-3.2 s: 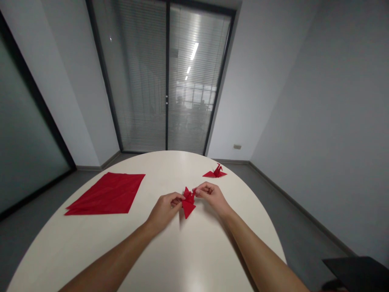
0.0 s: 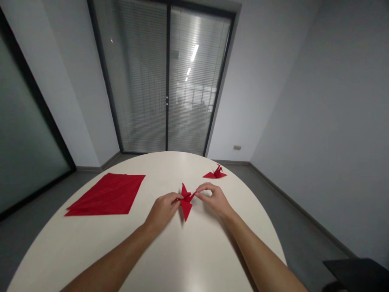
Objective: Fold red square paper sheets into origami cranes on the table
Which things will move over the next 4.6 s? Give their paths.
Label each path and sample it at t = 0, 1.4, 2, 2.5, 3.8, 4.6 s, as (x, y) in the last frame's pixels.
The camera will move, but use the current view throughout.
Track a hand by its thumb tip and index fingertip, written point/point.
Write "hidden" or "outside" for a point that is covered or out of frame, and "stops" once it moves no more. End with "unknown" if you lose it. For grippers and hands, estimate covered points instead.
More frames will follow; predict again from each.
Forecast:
red origami crane: (186, 201) (185, 199) (185, 197) (186, 195) (185, 196) (222, 184)
left hand: (178, 201)/(185, 199) (180, 200)/(183, 197) (182, 199)/(181, 195) (184, 196)/(178, 193) (184, 199)/(178, 193) (176, 207)/(178, 198)
right hand: (196, 193)/(196, 193) (198, 187)/(194, 188) (188, 203)/(188, 189) (188, 204)/(189, 186) (189, 202)/(191, 186) (221, 187)/(228, 183)

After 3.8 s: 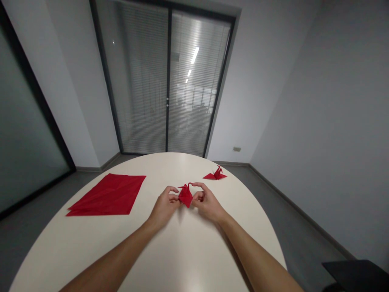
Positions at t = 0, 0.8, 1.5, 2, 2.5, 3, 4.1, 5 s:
red origami crane: (185, 196) (221, 185) (218, 183) stops
red square paper sheet: (111, 195) (111, 195) (111, 195) (111, 195) (104, 197) (100, 200) (161, 208) (183, 223)
red square paper sheet: hidden hidden hidden hidden hidden hidden (107, 199) (115, 192)
left hand: (184, 200)/(178, 193) (176, 207)/(178, 198) (177, 207)/(179, 198) (173, 203)/(176, 195) (135, 190)/(130, 186) (124, 190)/(124, 192) (140, 187)/(137, 185) (177, 206)/(181, 194)
right hand: (189, 203)/(191, 187) (221, 188)/(228, 184) (218, 187)/(229, 179) (219, 192)/(220, 193) (194, 197)/(196, 203) (190, 204)/(189, 201) (187, 206)/(181, 202) (181, 212)/(178, 196)

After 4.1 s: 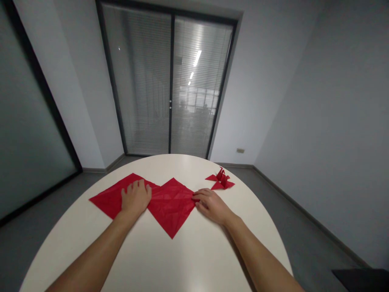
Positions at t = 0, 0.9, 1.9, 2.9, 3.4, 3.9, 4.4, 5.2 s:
red square paper sheet: (172, 204) (192, 221) (186, 207) (189, 212) (186, 204) (186, 207) (186, 201) (185, 203)
red square paper sheet: (119, 195) (124, 190) stops
left hand: (149, 185)/(145, 183) (185, 204)/(189, 192) (175, 201)/(178, 192) (182, 209)/(187, 199) (180, 204)/(182, 195) (176, 198)/(177, 201) (169, 193)/(175, 191) (179, 205)/(181, 196)
right hand: (196, 204)/(189, 200) (190, 210)/(186, 195) (192, 205)/(191, 191) (197, 202)/(188, 196) (193, 207)/(191, 194) (196, 201)/(194, 201) (203, 193)/(199, 183) (204, 205)/(194, 204)

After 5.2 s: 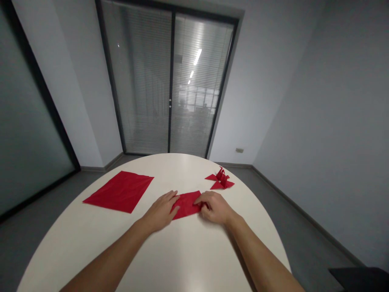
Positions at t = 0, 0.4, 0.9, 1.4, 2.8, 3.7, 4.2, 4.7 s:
red square paper sheet: (185, 204) (183, 204) (187, 203) (183, 202) (181, 195) (192, 186) (190, 197) (188, 209)
left hand: (179, 206)/(181, 196) (182, 210)/(182, 194) (185, 212)/(186, 198) (175, 201)/(174, 190) (178, 203)/(181, 204) (180, 192)/(181, 192) (180, 190)/(181, 189) (178, 197)/(182, 196)
right hand: (204, 206)/(194, 205) (182, 212)/(182, 197) (191, 206)/(193, 193) (191, 209)/(192, 194) (194, 207)/(194, 202) (199, 193)/(197, 192) (199, 191)/(200, 191) (199, 196)/(196, 196)

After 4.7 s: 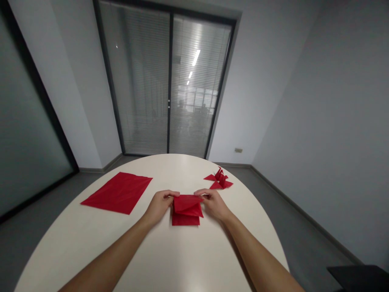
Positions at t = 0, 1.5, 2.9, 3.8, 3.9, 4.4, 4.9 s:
left hand: (176, 196)/(180, 196) (182, 213)/(186, 199) (186, 209)/(183, 202) (176, 202)/(179, 204) (176, 202)/(179, 205) (176, 202)/(181, 202) (181, 196)/(181, 196)
right hand: (197, 196)/(194, 196) (184, 211)/(183, 197) (190, 216)/(184, 202) (196, 201)/(193, 195) (196, 201)/(193, 194) (198, 202)/(193, 201) (199, 190)/(198, 187)

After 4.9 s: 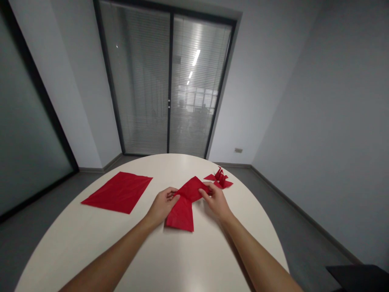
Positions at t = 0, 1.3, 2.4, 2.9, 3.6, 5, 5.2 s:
red square paper sheet: (185, 202) (177, 222) (185, 214) (182, 198) (180, 194) (180, 215) (181, 221)
left hand: (181, 195)/(182, 195) (172, 205)/(180, 207) (175, 204)/(185, 202) (172, 204)/(179, 199) (178, 203)/(179, 206) (181, 195)/(183, 193) (180, 200)/(184, 199)
right hand: (199, 190)/(199, 186) (200, 204)/(194, 203) (192, 209)/(186, 203) (190, 225)/(186, 204) (193, 205)/(190, 201) (205, 193)/(202, 190) (203, 196)/(200, 193)

